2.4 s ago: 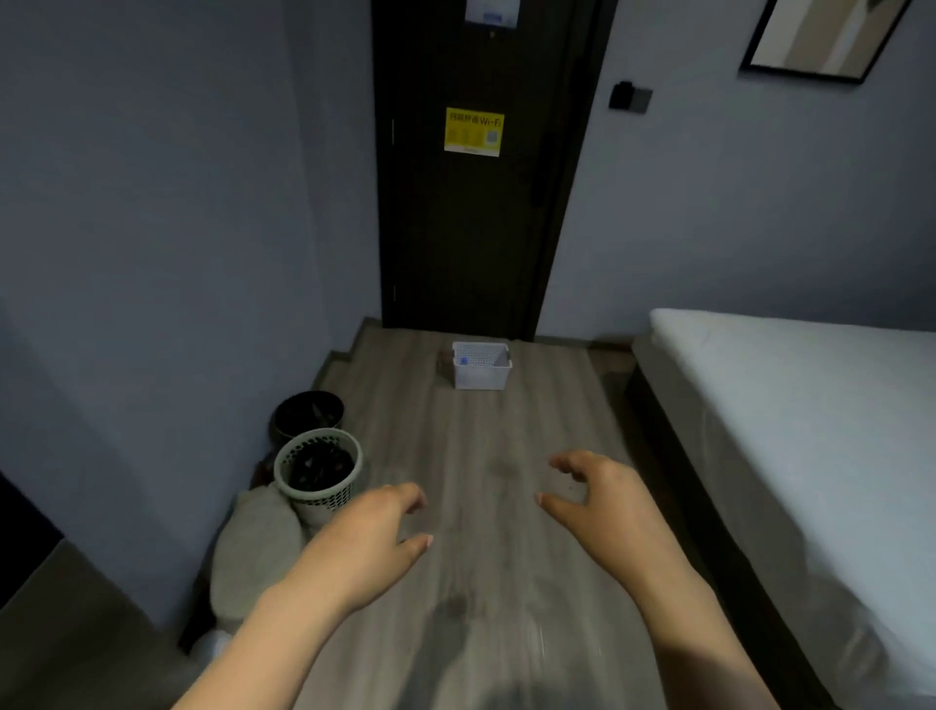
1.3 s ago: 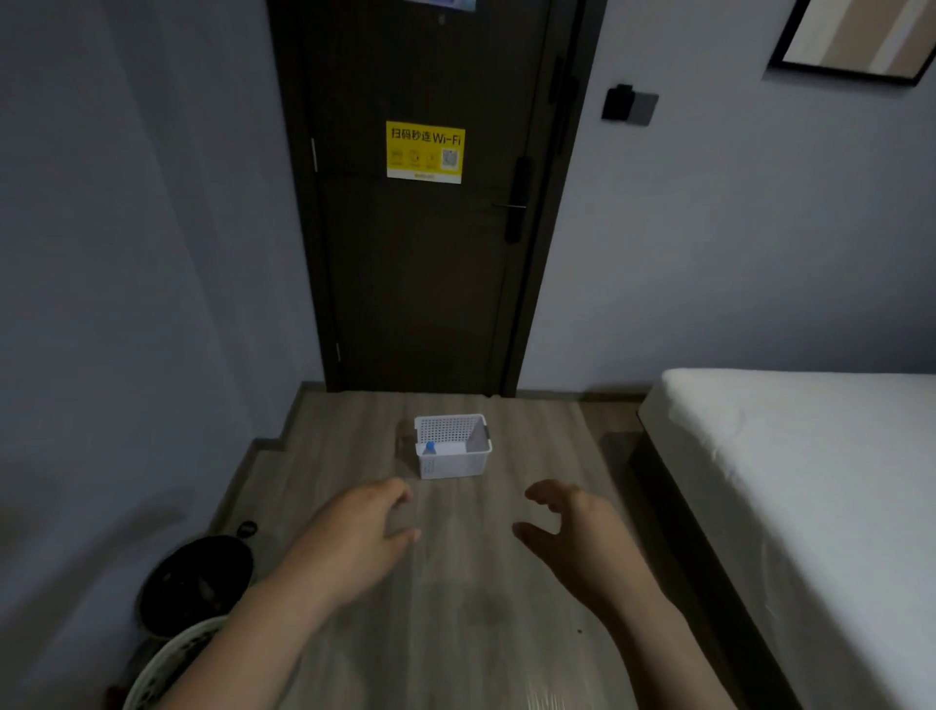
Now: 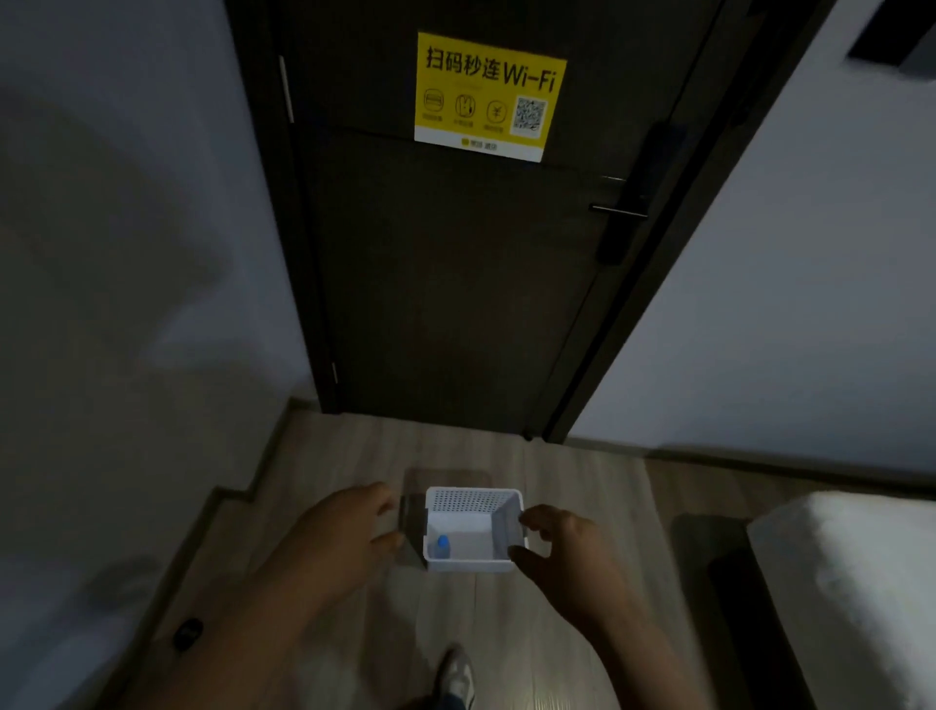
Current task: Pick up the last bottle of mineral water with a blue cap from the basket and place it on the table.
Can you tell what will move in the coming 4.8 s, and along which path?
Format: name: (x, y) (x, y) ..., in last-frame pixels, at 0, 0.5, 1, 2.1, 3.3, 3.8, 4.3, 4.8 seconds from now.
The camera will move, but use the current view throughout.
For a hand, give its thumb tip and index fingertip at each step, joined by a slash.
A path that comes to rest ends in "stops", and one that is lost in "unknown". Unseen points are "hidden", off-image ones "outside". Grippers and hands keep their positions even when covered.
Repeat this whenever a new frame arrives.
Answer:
blue-capped water bottle: (442, 547) (442, 547) (442, 547) (437, 539) (446, 463) (424, 346) (387, 173) (332, 115)
left hand: (404, 527)/(395, 511) (425, 469)/(415, 467) (408, 496)/(399, 498) (387, 547)/(383, 540) (379, 474)/(373, 478) (345, 410)/(347, 405) (309, 253)/(312, 245) (218, 247)/(212, 236)
right hand: (510, 548)/(516, 508) (511, 473)/(514, 448) (471, 491)/(474, 476) (435, 538)/(444, 529) (449, 466)/(458, 453) (433, 343)/(440, 318) (397, 157)/(401, 116) (304, 83)/(289, 38)

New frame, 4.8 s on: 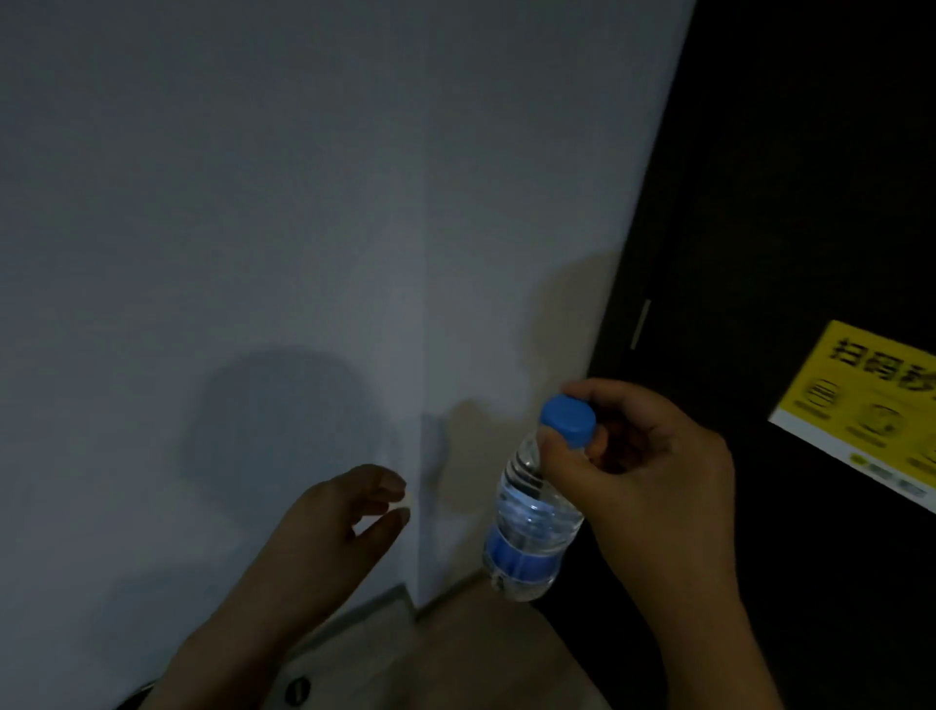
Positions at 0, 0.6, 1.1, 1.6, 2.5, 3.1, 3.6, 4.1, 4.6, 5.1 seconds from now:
blue-capped water bottle: (538, 501) outside hidden hidden hidden hidden hidden hidden hidden hidden
left hand: (406, 511)/(411, 495) outside unknown
right hand: (541, 440)/(557, 388) outside unknown

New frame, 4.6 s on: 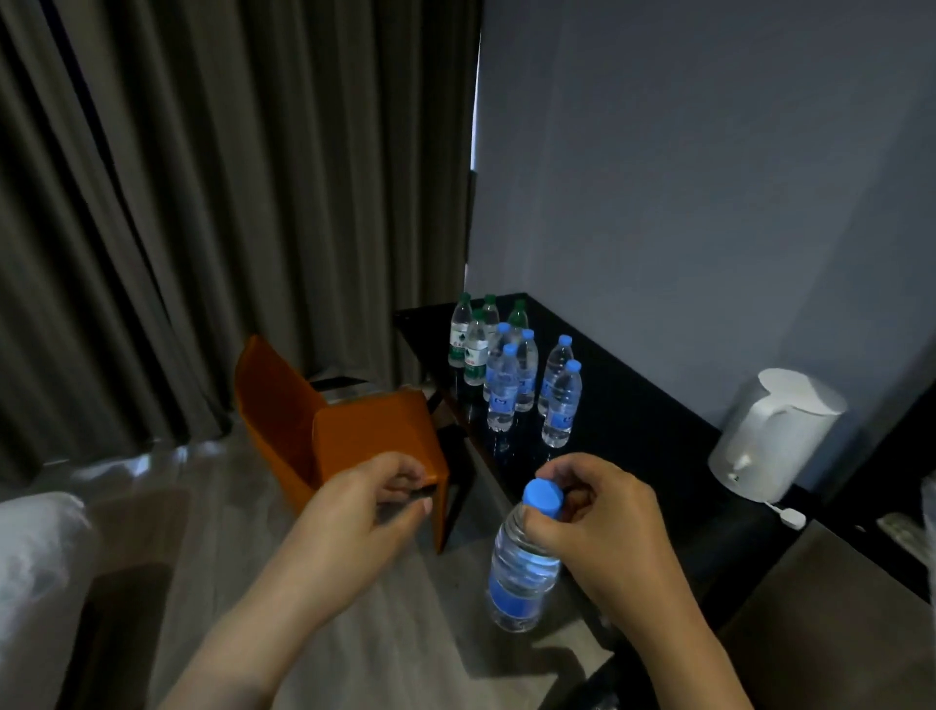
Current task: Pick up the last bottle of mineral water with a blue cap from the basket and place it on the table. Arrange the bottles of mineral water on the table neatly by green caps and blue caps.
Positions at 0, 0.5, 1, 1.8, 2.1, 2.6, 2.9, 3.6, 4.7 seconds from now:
blue-capped water bottle: (525, 558) (503, 430) (491, 381) (529, 383) (529, 393) (530, 400) (531, 408) stops
left hand: (432, 500)/(437, 473) (440, 378)/(443, 364) (447, 329)/(453, 320) (502, 316)/(508, 313) (512, 317)/(519, 315) (518, 322)/(527, 321) (526, 327)/(536, 326) (529, 332)/(538, 330) (498, 288)/(506, 284)
right hand: (525, 521)/(533, 493) (499, 395)/(506, 376) (492, 354)/(498, 342) (529, 360)/(536, 352) (531, 369)/(541, 360) (532, 375)/(547, 370) (533, 384)/(548, 380) (538, 363)/(553, 360) (508, 291)/(517, 288)

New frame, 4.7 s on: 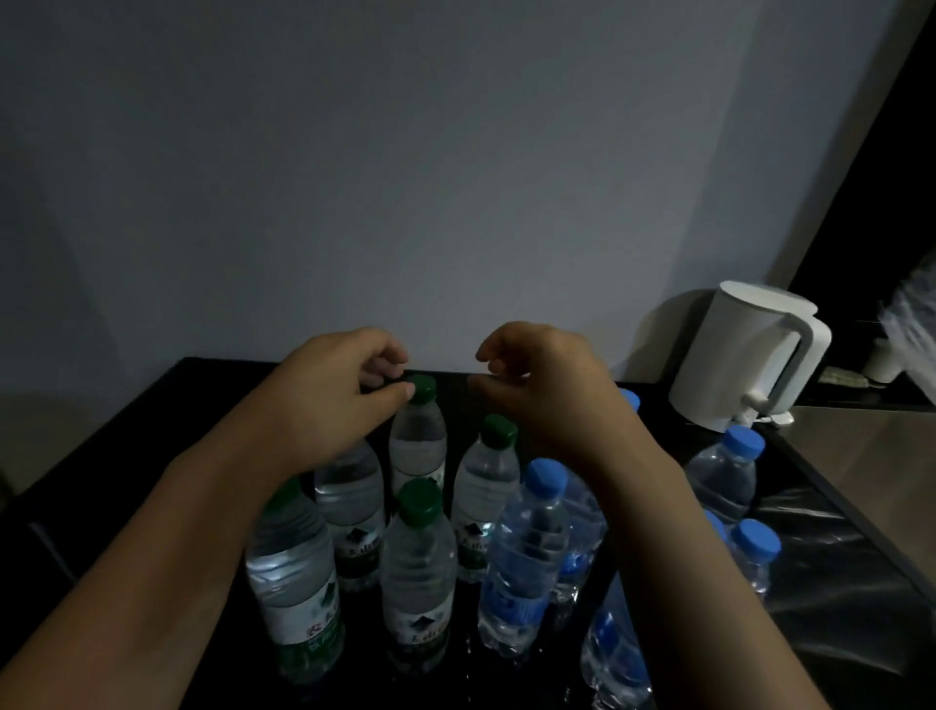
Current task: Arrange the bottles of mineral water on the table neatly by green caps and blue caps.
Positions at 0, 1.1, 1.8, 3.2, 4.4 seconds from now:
green-capped water bottle: (295, 583) (292, 585) (156, 548) (240, 334) (238, 324)
green-capped water bottle: (418, 578) (411, 590) (268, 592) (299, 330) (285, 323)
left hand: (413, 384)/(413, 360) (300, 503)/(288, 459) (120, 428)/(138, 382) (232, 280)/(242, 261) (241, 273)/(237, 268)
right hand: (470, 376)/(476, 354) (390, 519)/(401, 468) (199, 477)/(233, 418) (280, 273)/(298, 263) (271, 274)/(288, 265)

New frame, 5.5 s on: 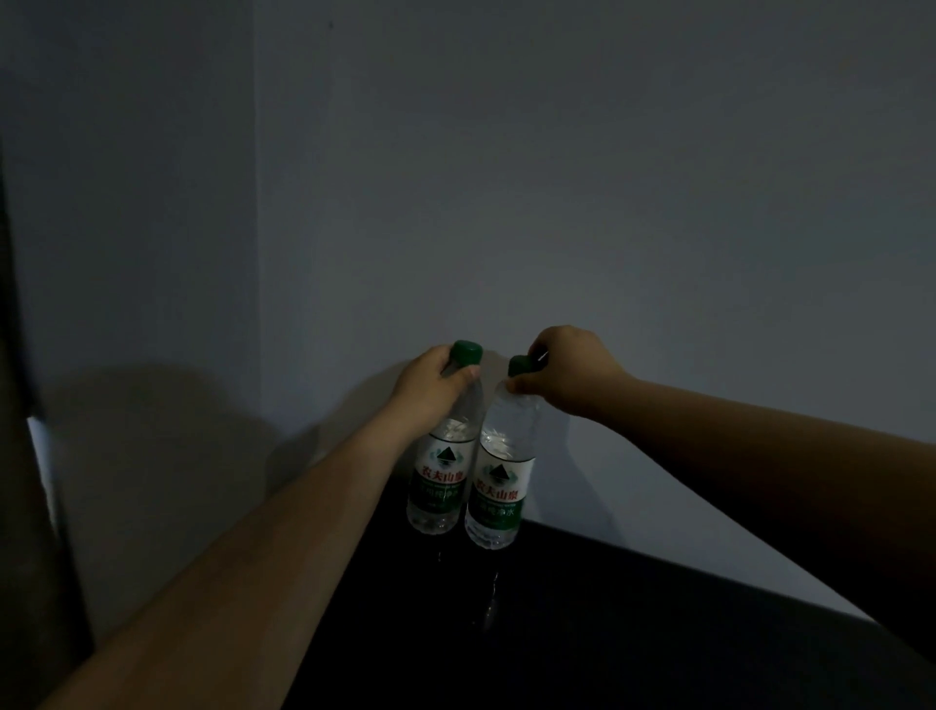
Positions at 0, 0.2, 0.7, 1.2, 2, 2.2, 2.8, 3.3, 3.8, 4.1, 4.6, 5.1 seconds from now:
green-capped water bottle: hidden hidden hidden hidden hidden hidden hidden outside (608, 543) (569, 487) (567, 470) (567, 467)
green-capped water bottle: outside outside outside outside outside outside outside outside (732, 594) (669, 529) (652, 500) (636, 475)
left hand: (476, 364)/(470, 355) (478, 367)/(466, 367) (510, 417)/(482, 361) (809, 616)/(726, 470) unknown
right hand: (503, 379)/(532, 357) (522, 378)/(552, 345) (645, 423)/(655, 382) outside unknown

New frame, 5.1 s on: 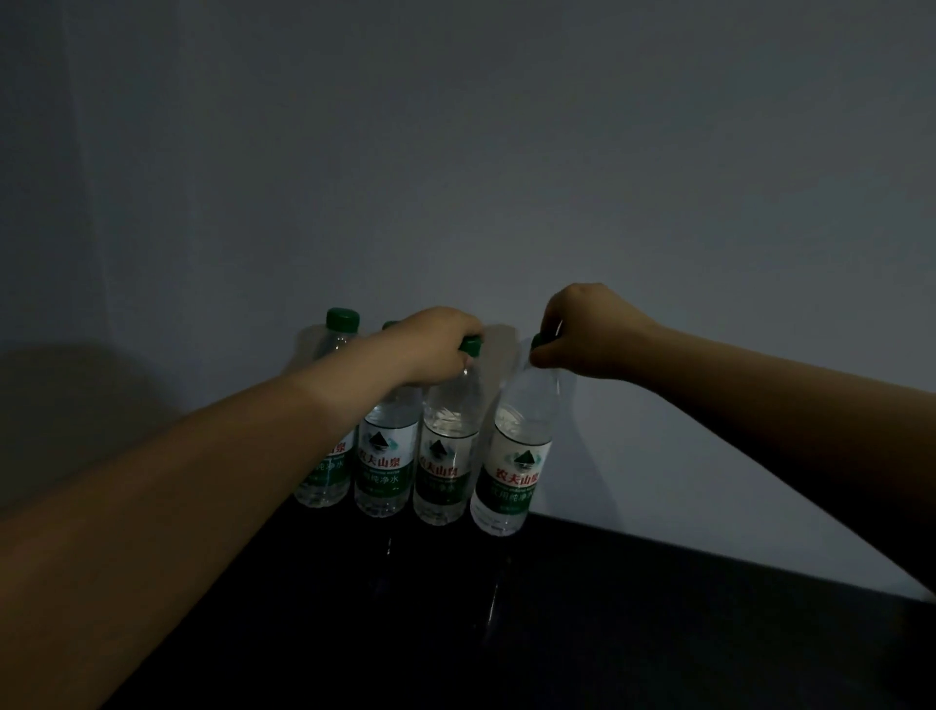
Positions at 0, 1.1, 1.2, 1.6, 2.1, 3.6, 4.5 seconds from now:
left hand: (466, 356)/(478, 341) (468, 352)/(477, 336) (469, 355)/(470, 344) (479, 415)/(491, 391) (640, 679)/(654, 542) unknown
right hand: (526, 350)/(545, 336) (544, 401)/(578, 371) (564, 427)/(589, 402) (661, 533)/(662, 475) outside unknown

